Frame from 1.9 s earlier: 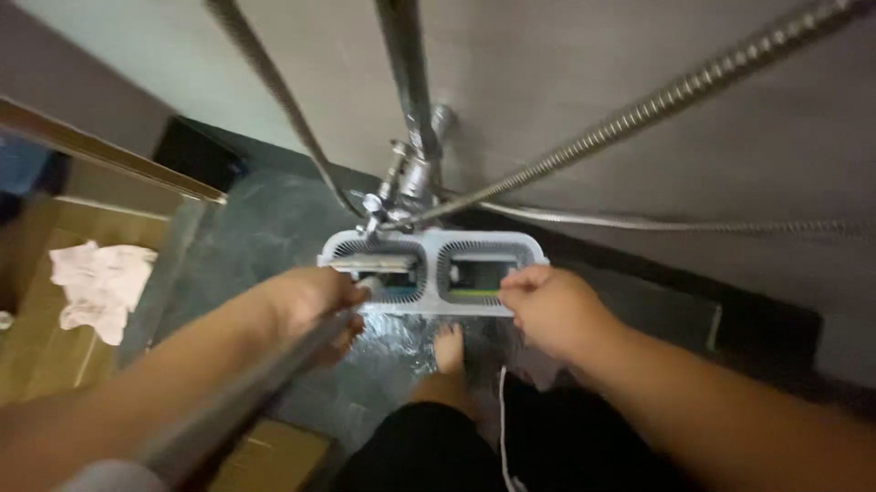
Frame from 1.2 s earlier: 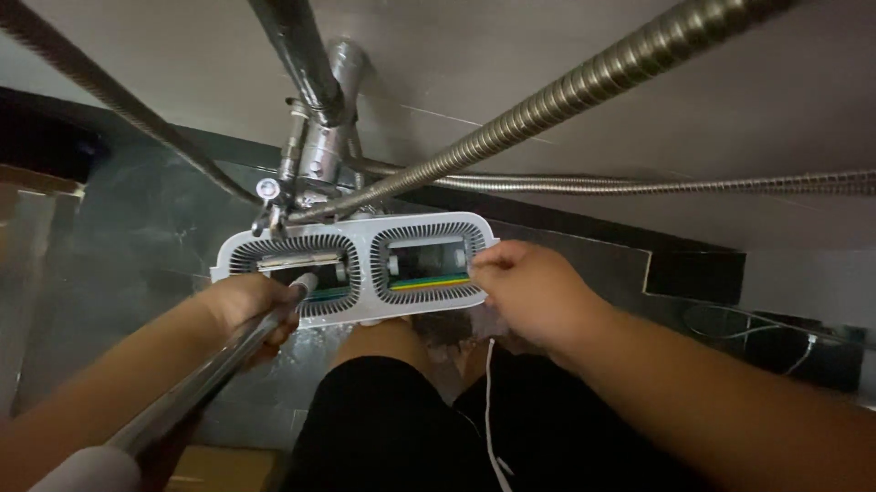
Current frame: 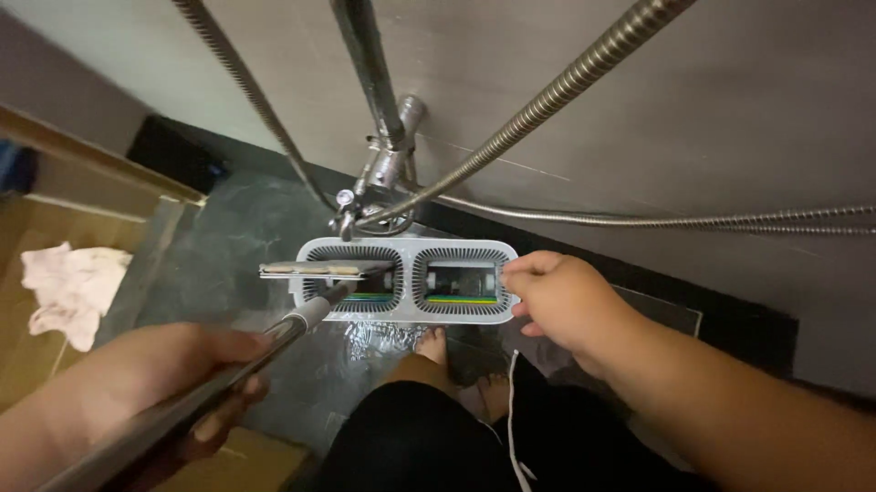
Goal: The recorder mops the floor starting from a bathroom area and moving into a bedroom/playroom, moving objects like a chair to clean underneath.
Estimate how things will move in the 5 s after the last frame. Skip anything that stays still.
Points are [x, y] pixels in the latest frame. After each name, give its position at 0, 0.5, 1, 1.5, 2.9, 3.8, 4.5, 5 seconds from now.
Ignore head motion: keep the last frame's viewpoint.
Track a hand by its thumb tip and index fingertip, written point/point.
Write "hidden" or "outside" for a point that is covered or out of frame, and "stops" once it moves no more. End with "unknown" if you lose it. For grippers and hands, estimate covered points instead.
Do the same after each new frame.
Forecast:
flat mop with steel and white handle: [285, 331] [249, 425] hidden hidden outside outside outside outside
left hand: [263, 343]/[251, 387] [192, 471]/outside unknown
right hand: [507, 277]/[500, 277] [508, 322]/[500, 323] [495, 360]/[488, 356] [427, 366]/[428, 361] [82, 297]/[105, 297] outside outside outside

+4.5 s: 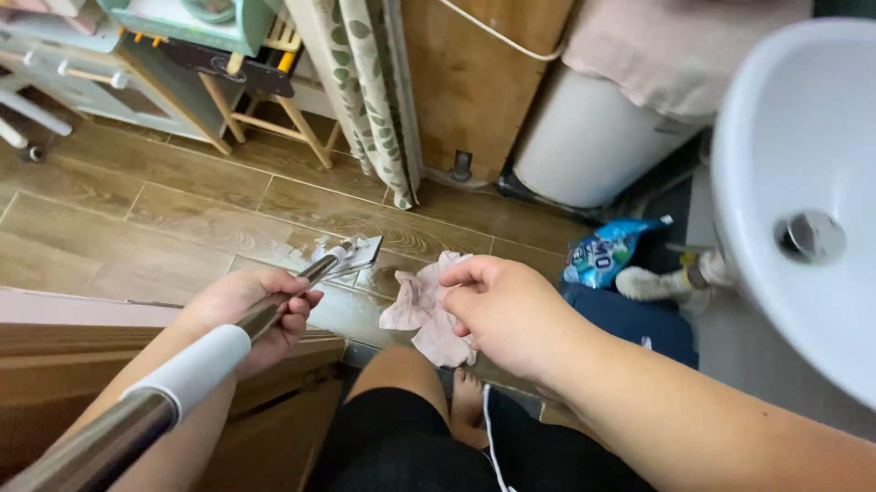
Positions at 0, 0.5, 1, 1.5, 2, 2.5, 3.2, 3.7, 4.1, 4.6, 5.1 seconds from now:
flat mop with steel and white handle: [274, 307] [261, 228] [229, 225] [271, 276] [277, 258] [248, 257] [256, 279] [273, 281] [266, 256] [184, 191] [20, 151]
left hand: [298, 281]/[303, 286] [273, 209]/[281, 215] [235, 203]/[243, 208] [265, 259]/[280, 259] [275, 246]/[292, 248] [243, 240]/[256, 242] [252, 284]/[270, 282] [272, 288]/[289, 286] [273, 252]/[279, 255] [208, 191]/[206, 193] [119, 195]/[121, 198]
right hand: [446, 301]/[439, 289] [321, 185]/[319, 180] [287, 148]/[285, 152] [327, 141]/[320, 150] [319, 166]/[316, 175] [296, 194]/[292, 202] [257, 212]/[259, 222] [257, 206]/[257, 214] [237, 185]/[241, 195] [175, 116]/[200, 137] outside/[1, 137]

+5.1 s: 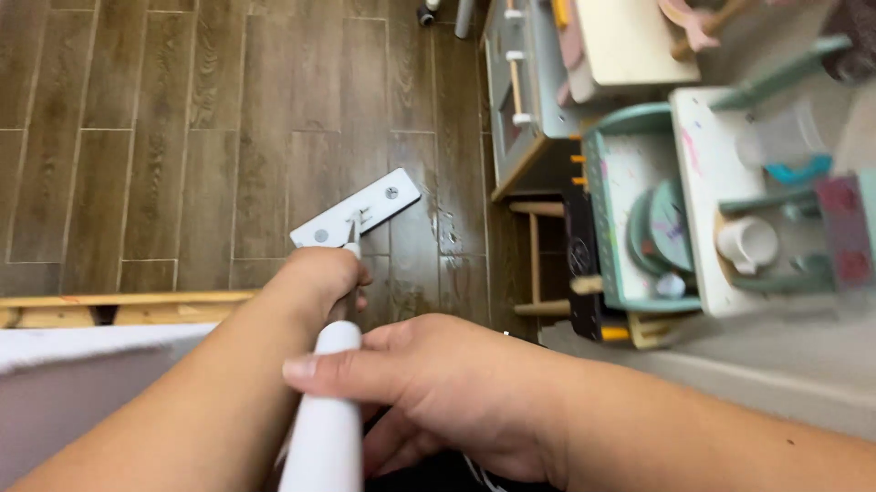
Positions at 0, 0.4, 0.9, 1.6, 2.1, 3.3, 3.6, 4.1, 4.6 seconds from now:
flat mop with steel and white handle: [352, 246] [304, 119] outside outside outside outside outside outside outside
left hand: [366, 275]/[365, 273] [338, 172]/[337, 173] outside/[331, 7] outside outside outside outside outside outside
right hand: [307, 368]/[304, 406] [245, 160]/[245, 182] outside outside outside outside outside outside outside

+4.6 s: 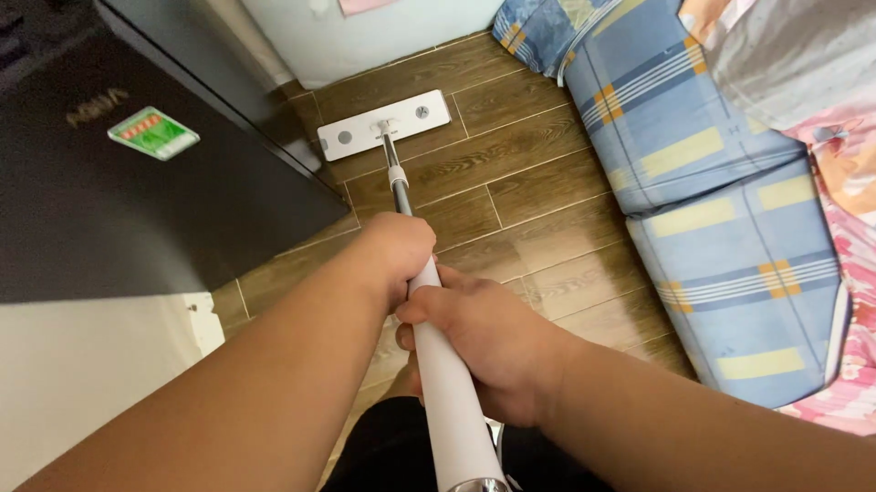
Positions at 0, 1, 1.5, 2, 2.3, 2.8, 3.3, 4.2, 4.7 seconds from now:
flat mop with steel and white handle: [398, 182] [444, 219] [666, 463] [708, 437] [677, 308] [621, 91] [636, 129] outside outside
left hand: [426, 241]/[435, 250] [457, 269]/[456, 265] [650, 472]/[641, 466] [685, 453]/[668, 450] [662, 350]/[646, 347] [612, 155]/[601, 166] [625, 205]/[610, 207] outside outside
right hand: [404, 309]/[399, 296] [458, 342]/[446, 335] outside outside outside/[710, 428] [683, 196]/[658, 185] [705, 254]/[669, 238] outside outside

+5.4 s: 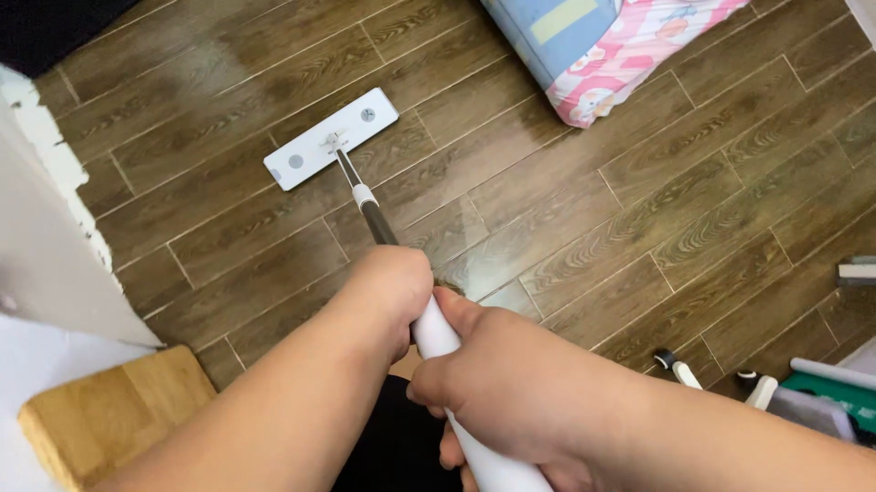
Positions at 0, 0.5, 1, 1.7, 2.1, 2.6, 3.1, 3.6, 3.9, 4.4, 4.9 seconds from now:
flat mop with steel and white handle: [364, 197] [283, 185] [80, 15] outside [93, 98] [122, 384] [22, 368] outside outside outside [167, 325]
left hand: [417, 267]/[431, 269] [356, 236]/[369, 254] [189, 92]/[215, 109] [133, 55]/[162, 67] [207, 187]/[229, 198] [240, 392]/[264, 399] [143, 382]/[168, 386] outside/[22, 250] outside/[23, 200] [62, 183]/[89, 191] [240, 345]/[259, 345]
right hand: [416, 392]/[426, 298] [325, 356]/[319, 311] [117, 131]/[146, 102] [40, 39]/[46, 71] [105, 225]/[118, 245] outside outside outside outside outside outside

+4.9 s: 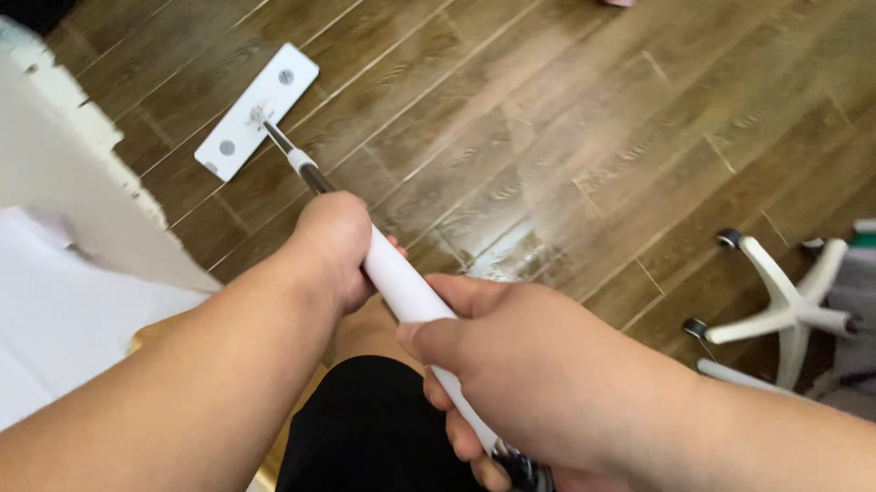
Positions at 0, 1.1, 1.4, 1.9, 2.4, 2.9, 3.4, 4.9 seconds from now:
flat mop with steel and white handle: [301, 163] outside outside [694, 63] [813, 264] [850, 77] outside outside
left hand: [355, 209]/[364, 219] [611, 46]/[597, 79] outside/[614, 26] [657, 179]/[644, 206] [731, 341]/[702, 357] [752, 185]/[722, 195] [874, 1]/[825, 41] outside
right hand: [406, 330]/[396, 330] [643, 63]/[616, 51] outside [706, 228]/[674, 231] [788, 422]/[753, 434] [795, 186]/[769, 189] outside outside

